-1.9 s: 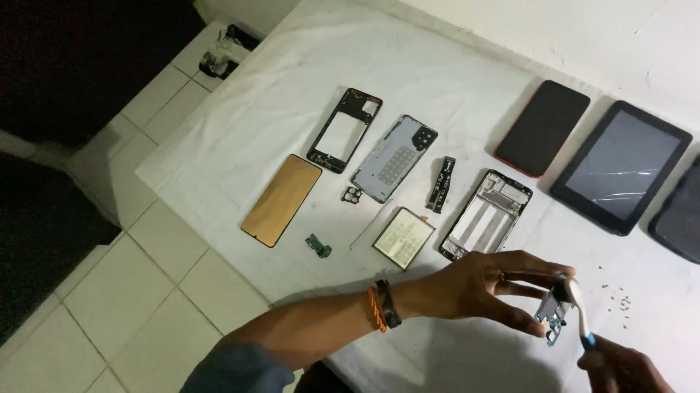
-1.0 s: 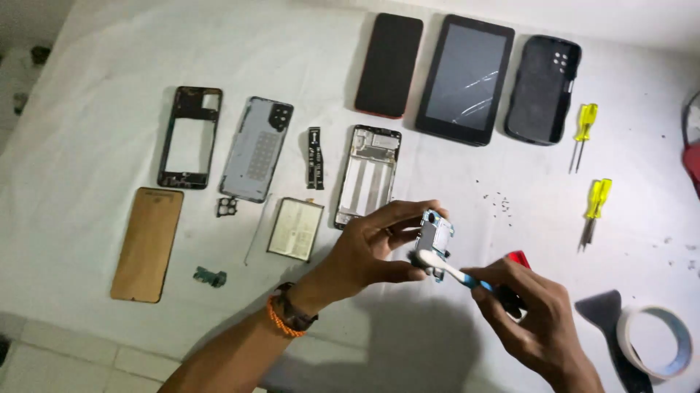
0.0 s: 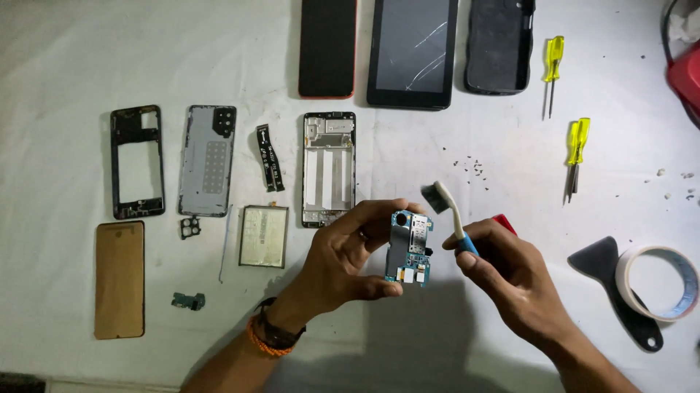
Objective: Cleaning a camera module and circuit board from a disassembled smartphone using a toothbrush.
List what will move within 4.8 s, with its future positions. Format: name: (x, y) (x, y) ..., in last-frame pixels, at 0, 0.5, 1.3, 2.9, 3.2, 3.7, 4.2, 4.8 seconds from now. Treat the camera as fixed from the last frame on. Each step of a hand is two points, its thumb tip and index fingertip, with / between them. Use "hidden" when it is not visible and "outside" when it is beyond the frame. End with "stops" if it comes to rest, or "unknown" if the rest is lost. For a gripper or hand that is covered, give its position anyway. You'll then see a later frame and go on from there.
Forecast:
blue phone circuit board: (409, 248) (412, 243) (422, 243) (421, 241) (422, 239) (424, 236) (417, 234) (418, 228)
white and blue toothbrush: (466, 245) (473, 261) (466, 279) (591, 285) (613, 277) (654, 261) (696, 246) (618, 151)
small black camera module: hidden hidden hidden (438, 241) (439, 239) (440, 235) (434, 233) (437, 226)
left hand: (397, 296)/(403, 204) (406, 289)/(403, 206) (417, 289)/(412, 212) (409, 252)/(404, 236) (410, 248)/(405, 233) (412, 246)/(408, 231) (406, 244)/(402, 232) (409, 239)/(405, 227)
right hand: (462, 253)/(449, 250) (442, 281)/(453, 262) (440, 278)/(436, 259) (614, 288)/(617, 323) unknown

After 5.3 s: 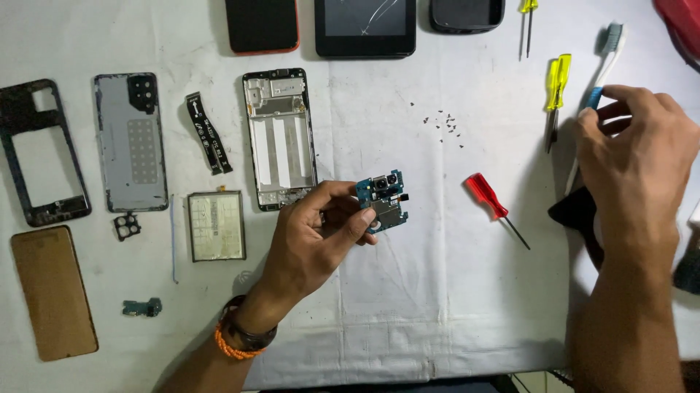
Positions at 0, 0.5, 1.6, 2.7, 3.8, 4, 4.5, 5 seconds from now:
blue phone circuit board: (382, 202) (382, 197) (387, 217) (385, 218) (379, 227) (374, 228) (383, 226) (377, 222)
small black camera module: (404, 198) (399, 186) (394, 195) (392, 197) (392, 218) (393, 222) (432, 169) (424, 170)
left hand: (372, 217)/(368, 201) (370, 212)/(368, 201) (379, 251)/(372, 178) (380, 253)/(371, 187) (378, 244)/(372, 203) (382, 240)/(372, 205) (378, 248)/(370, 204) (376, 239)/(374, 194)
right hand: (589, 112)/(605, 90) (494, 155)/(484, 142) (422, 210)/(419, 219) (415, 217)/(407, 215) (396, 224)/(395, 210) (397, 220)/(399, 216) (440, 165)/(437, 157) (395, 223)/(390, 194)

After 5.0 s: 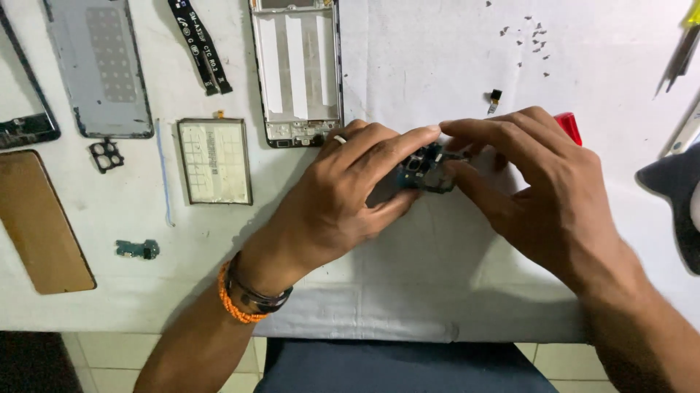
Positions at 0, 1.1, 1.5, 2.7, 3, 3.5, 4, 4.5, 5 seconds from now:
blue phone circuit board: (427, 167) (410, 147) (419, 154) (408, 152) stops
small black camera module: (494, 99) (494, 99) (497, 108) hidden hidden (443, 209) (456, 244) (471, 288) (457, 256)
left hand: (417, 187)/(429, 129) (402, 162)/(396, 107) (409, 161)/(406, 111) (428, 192)/(438, 168) (432, 200)/(439, 179) (442, 226)/(438, 192) (444, 267)/(447, 221) (464, 304)/(460, 248) (442, 274)/(441, 230)
right hand: (446, 169)/(447, 131) (535, 98)/(536, 72) (506, 105)/(505, 99) (442, 200)/(439, 194) (448, 195)/(444, 201) (459, 201)/(453, 207) (483, 236)/(478, 250) (496, 263)/(492, 286) (481, 243)/(476, 269)

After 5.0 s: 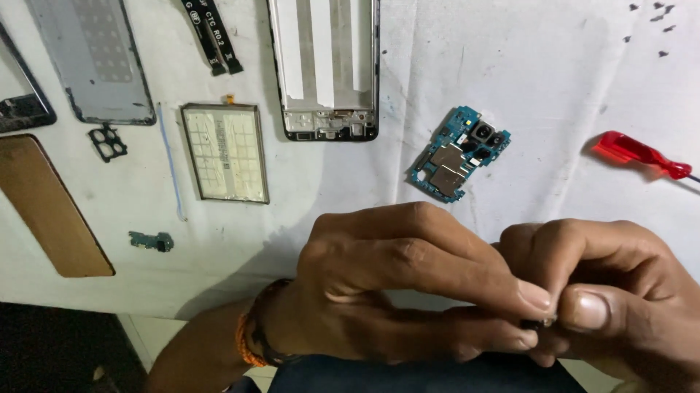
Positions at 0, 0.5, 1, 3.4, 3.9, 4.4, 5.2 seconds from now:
small black camera module: (538, 323) (530, 328) (529, 328) (539, 343) (539, 347) hidden hidden
left hand: (514, 346)/(523, 294) (519, 337)/(524, 285) (532, 335)/(533, 293) (525, 336)/(530, 302) (523, 346)/(528, 308) (524, 348)/(530, 314) (511, 326)/(514, 289)
right hand: (572, 304)/(551, 322) (565, 300)/(545, 318) (567, 302)/(547, 319) (567, 315)/(545, 324) (566, 321)/(548, 326) stops

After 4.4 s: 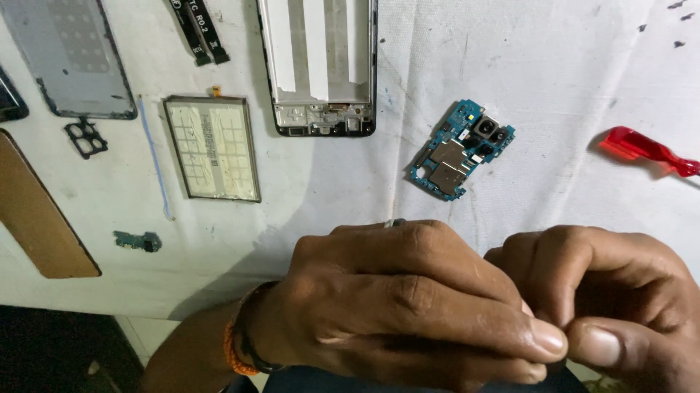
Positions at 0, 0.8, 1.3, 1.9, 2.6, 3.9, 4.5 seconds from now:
white and blue toothbrush: hidden hidden hidden outside hidden outside (675, 205)
small black camera module: hidden hidden hidden (494, 240) (480, 194) (489, 183) (482, 182)
red-handled screwdriver: (658, 153) (658, 153) (658, 153) (681, 163) outside stops
left hand: (537, 360)/(549, 328) (525, 339)/(531, 301) (511, 341)/(524, 303) (486, 250)/(488, 224) (469, 218)/(478, 184) (460, 216)/(462, 170) (458, 206)/(460, 167)
right hand: (589, 336)/(564, 335) (585, 338)/(562, 335) (626, 306)/(591, 285) (675, 176)/(687, 152) unknown

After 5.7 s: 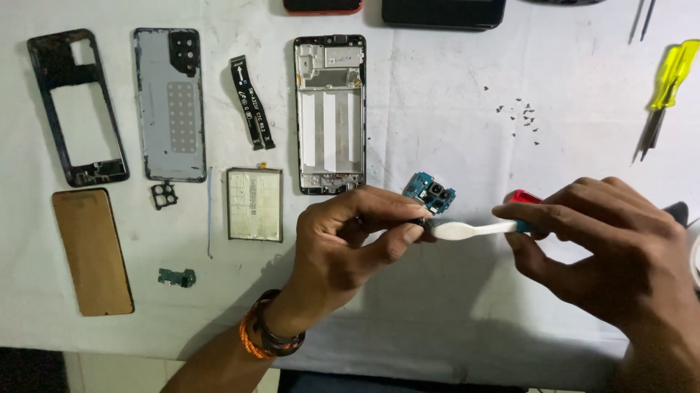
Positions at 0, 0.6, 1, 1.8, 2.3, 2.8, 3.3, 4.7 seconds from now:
blue phone circuit board: (428, 196) (428, 196) (428, 196) (428, 196) (428, 196) (433, 200) (425, 200) (440, 211)
white and blue toothbrush: (525, 227) (569, 208) outside outside stops
small black camera module: (422, 222) (423, 219) (421, 225) (454, 251) (462, 245) hidden hidden (459, 221)
left hand: (413, 236)/(415, 215) (413, 232)/(414, 217) (419, 234)/(415, 223) (447, 259)/(446, 249) (451, 258)/(444, 237) (427, 227)/(423, 182) (418, 211)/(421, 184) (442, 234)/(429, 193)
right hand: (515, 221)/(498, 203) (560, 206)/(560, 185) outside (456, 268)/(461, 251) (476, 256)/(480, 246) (540, 213)/(542, 194) (493, 213)/(491, 202) (459, 236)/(479, 218)

